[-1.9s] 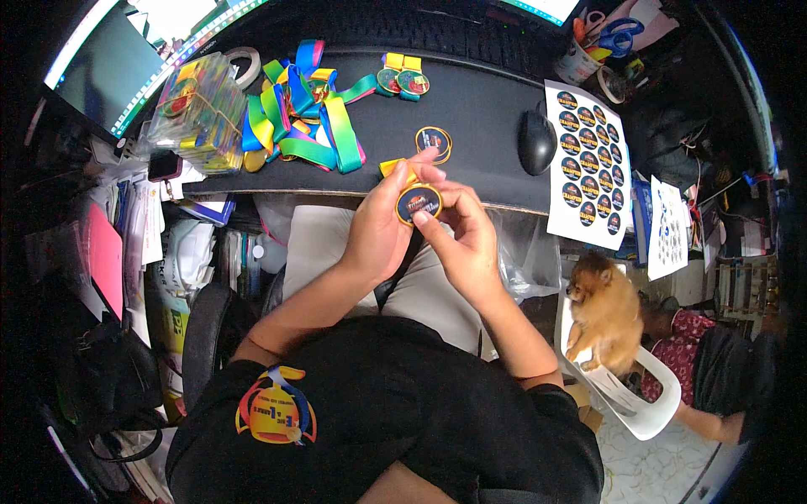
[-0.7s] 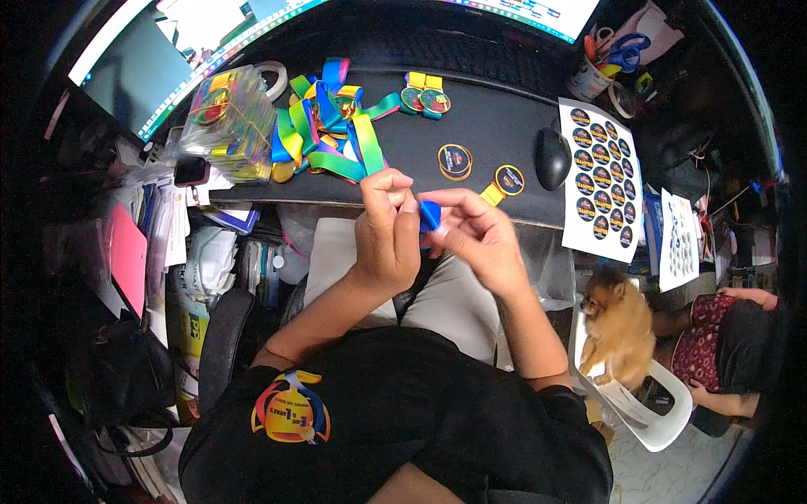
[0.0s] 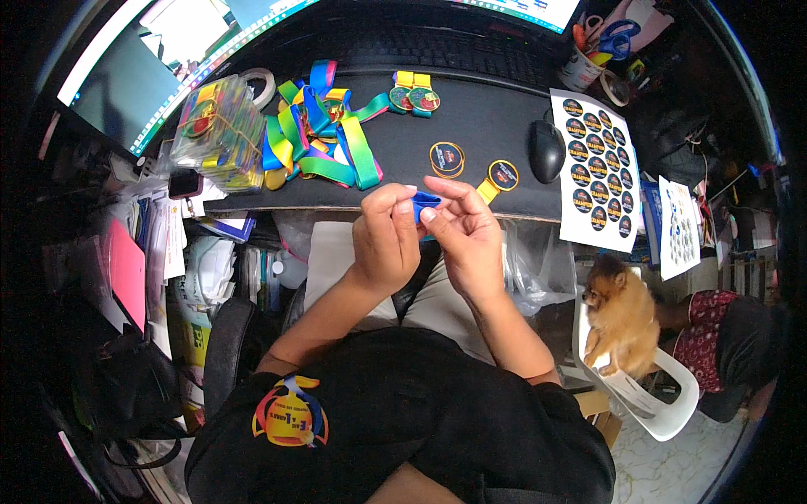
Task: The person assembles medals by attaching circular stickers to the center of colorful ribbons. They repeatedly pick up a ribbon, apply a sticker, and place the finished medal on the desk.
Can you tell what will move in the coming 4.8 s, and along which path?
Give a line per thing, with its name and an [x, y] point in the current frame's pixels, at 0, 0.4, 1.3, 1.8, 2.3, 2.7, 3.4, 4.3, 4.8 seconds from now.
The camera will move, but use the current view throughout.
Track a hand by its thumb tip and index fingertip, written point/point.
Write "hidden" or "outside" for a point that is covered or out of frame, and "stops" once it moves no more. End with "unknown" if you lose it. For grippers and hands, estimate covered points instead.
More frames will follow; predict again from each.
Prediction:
gold medal with rainbow ribbon: [503, 175] [503, 174] [503, 174] [504, 174] [501, 174] [500, 176] [483, 180] [467, 180] [492, 175]
left hand: [410, 204]/[398, 187] [425, 218]/[420, 189] [432, 276]/[426, 286] [430, 297]/[439, 275] [466, 176]/[472, 222] [472, 162]/[477, 214] [450, 134]/[483, 188] [470, 156]/[483, 140] [431, 123]/[432, 101]
right hand: [423, 218]/[428, 179] [441, 238]/[449, 223] [486, 196]/[499, 197] [483, 198]/[496, 197] [480, 197]/[494, 193] [483, 198]/[503, 171] [485, 180]/[491, 171] [474, 172]/[473, 165] [504, 161]/[496, 160]

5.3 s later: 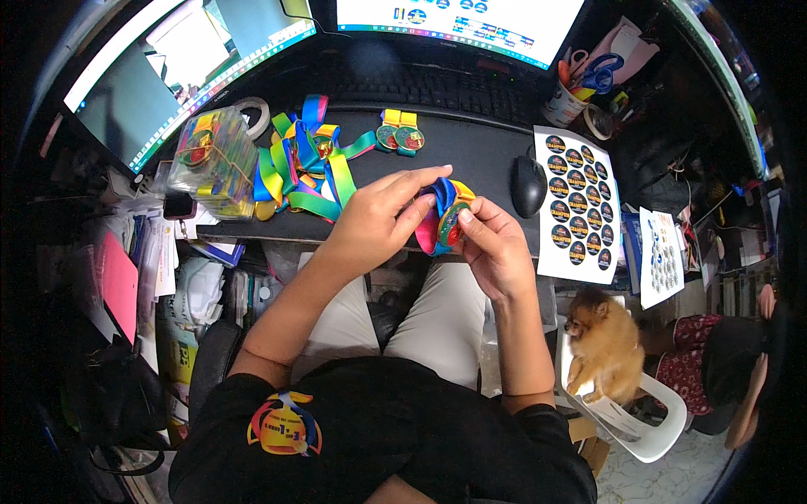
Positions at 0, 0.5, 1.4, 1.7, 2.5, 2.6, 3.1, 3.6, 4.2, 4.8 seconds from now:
gold medal with rainbow ribbon: [451, 223] [438, 225] [438, 243] [444, 249] [436, 227] [436, 237] [426, 248] [433, 240] [431, 214] [426, 224]
left hand: [429, 202]/[444, 170] [424, 207]/[438, 178] [422, 227]/[436, 170] [416, 247]/[443, 202] [436, 203]/[453, 195] [433, 203]/[453, 199] [428, 209]/[441, 240] [439, 212]/[450, 222] [437, 220]/[441, 202] [428, 225]/[442, 211]
right hand: [467, 211]/[460, 214] [452, 211]/[439, 206] [446, 223]/[430, 214] [453, 231]/[431, 221] [443, 223]/[466, 197] [450, 227]/[456, 186] [458, 230]/[437, 184] [462, 218]/[439, 191] [448, 202]/[432, 166] [460, 217]/[442, 185]

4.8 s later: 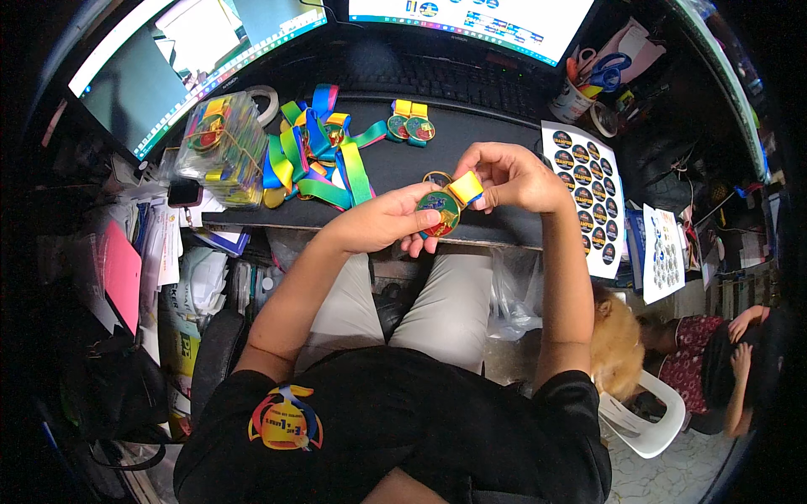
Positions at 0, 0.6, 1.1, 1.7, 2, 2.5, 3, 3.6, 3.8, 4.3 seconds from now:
gold medal with rainbow ribbon: [438, 213] [436, 165] [450, 131] [447, 134] [445, 136] [441, 135] stops
left hand: [440, 213]/[453, 201] [444, 168]/[444, 153] [401, 120]/[387, 105] [393, 122]/[387, 103] [395, 131]/[384, 104] [371, 138]/[371, 120] [402, 148]/[400, 131] [417, 152]/[413, 148] [421, 153]/[419, 145] [413, 147]/[415, 134]
right hand: [471, 207]/[454, 175] [448, 152]/[449, 128] [454, 121]/[459, 104] [448, 127]/[454, 110] [448, 128]/[449, 112] [442, 126]/[445, 109] stops

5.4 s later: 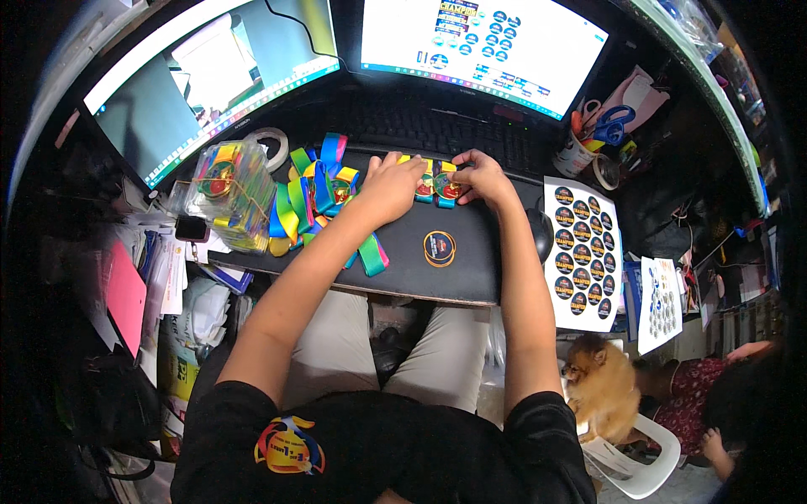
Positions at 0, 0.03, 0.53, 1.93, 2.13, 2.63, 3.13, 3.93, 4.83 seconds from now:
gold medal with rainbow ribbon: [339, 190] [339, 190] [339, 190] [336, 181] [322, 191] [313, 194] [397, 387] [388, 269] [424, 261]
left hand: [414, 180]/[422, 164] [414, 180]/[423, 162] [437, 201]/[435, 161] [378, 257]/[373, 235] [386, 264]/[389, 244] [360, 223]/[350, 202] [411, 375]/[430, 371] [390, 257]/[404, 254] [424, 259]/[435, 248]
right hand: [448, 176]/[455, 164] [448, 175]/[455, 163] [449, 174]/[455, 162] [369, 178]/[355, 163] [362, 174]/[349, 162] [391, 123]/[384, 103] [444, 277]/[427, 260] [447, 238]/[444, 222] [438, 255]/[442, 237]

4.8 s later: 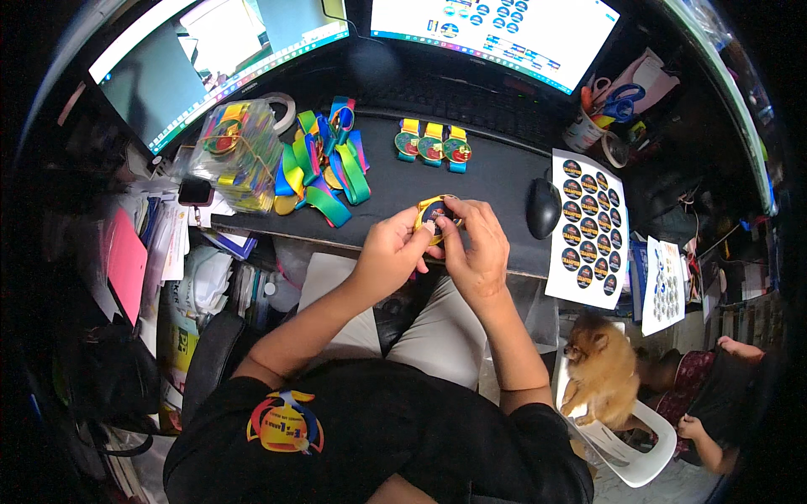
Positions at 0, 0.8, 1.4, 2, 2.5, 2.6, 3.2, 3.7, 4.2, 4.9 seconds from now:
gold medal with rainbow ribbon: [432, 223] [445, 236] [434, 236] [451, 246] [451, 244] [451, 244] [451, 246] [452, 248] [452, 249] [426, 235]
round black sticker: [438, 220] [453, 232] [446, 241] [452, 247] [452, 245] [452, 245] [452, 246] [454, 248] [453, 248] [430, 236]
left hand: [431, 225]/[443, 215] [446, 247]/[452, 234] [439, 240]/[440, 235] [443, 240]/[449, 231] [441, 237]/[450, 230] [441, 238]/[450, 231] [440, 240]/[445, 228] [438, 238]/[448, 229] [440, 246]/[447, 222] [420, 210]/[454, 200]
right hand: [446, 221]/[450, 203] [459, 241]/[469, 222] [456, 258]/[463, 250] [455, 250]/[463, 236] [469, 244]/[462, 240] [469, 245]/[462, 240] [470, 246]/[463, 241] [472, 249]/[463, 243] [459, 242]/[464, 244] [461, 246]/[472, 217]

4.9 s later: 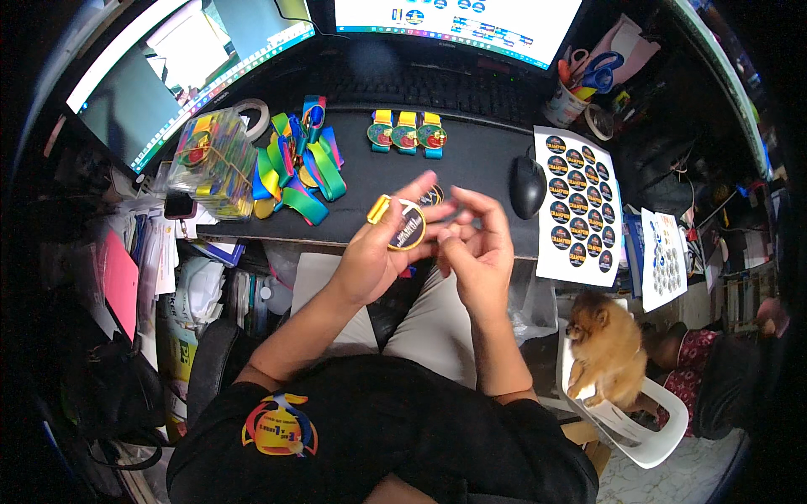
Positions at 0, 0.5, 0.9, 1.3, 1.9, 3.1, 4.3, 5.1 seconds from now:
gold medal with rainbow ribbon: [402, 224] [390, 242] [395, 245] [416, 256] [400, 241] [404, 267] [419, 269] [387, 253]
round black sticker: [403, 226] [390, 242] [395, 245] [416, 256] [400, 241] [404, 267] [419, 269] [387, 253]
white sticker backing paper: hidden [404, 238] [511, 287] hidden hidden hidden hidden hidden
left hand: [392, 200]/[429, 186] [387, 237]/[418, 194] [396, 234]/[416, 206] [384, 216]/[447, 214] [372, 199]/[416, 207] [403, 219]/[434, 242] [418, 238]/[433, 258] [361, 218]/[386, 237]
right hand: [439, 233]/[447, 202] [400, 252]/[406, 245] [508, 286]/[514, 282] [423, 293]/[442, 244] [393, 287]/[406, 239] [390, 312]/[393, 285] [404, 284]/[422, 221] [397, 268]/[408, 222]

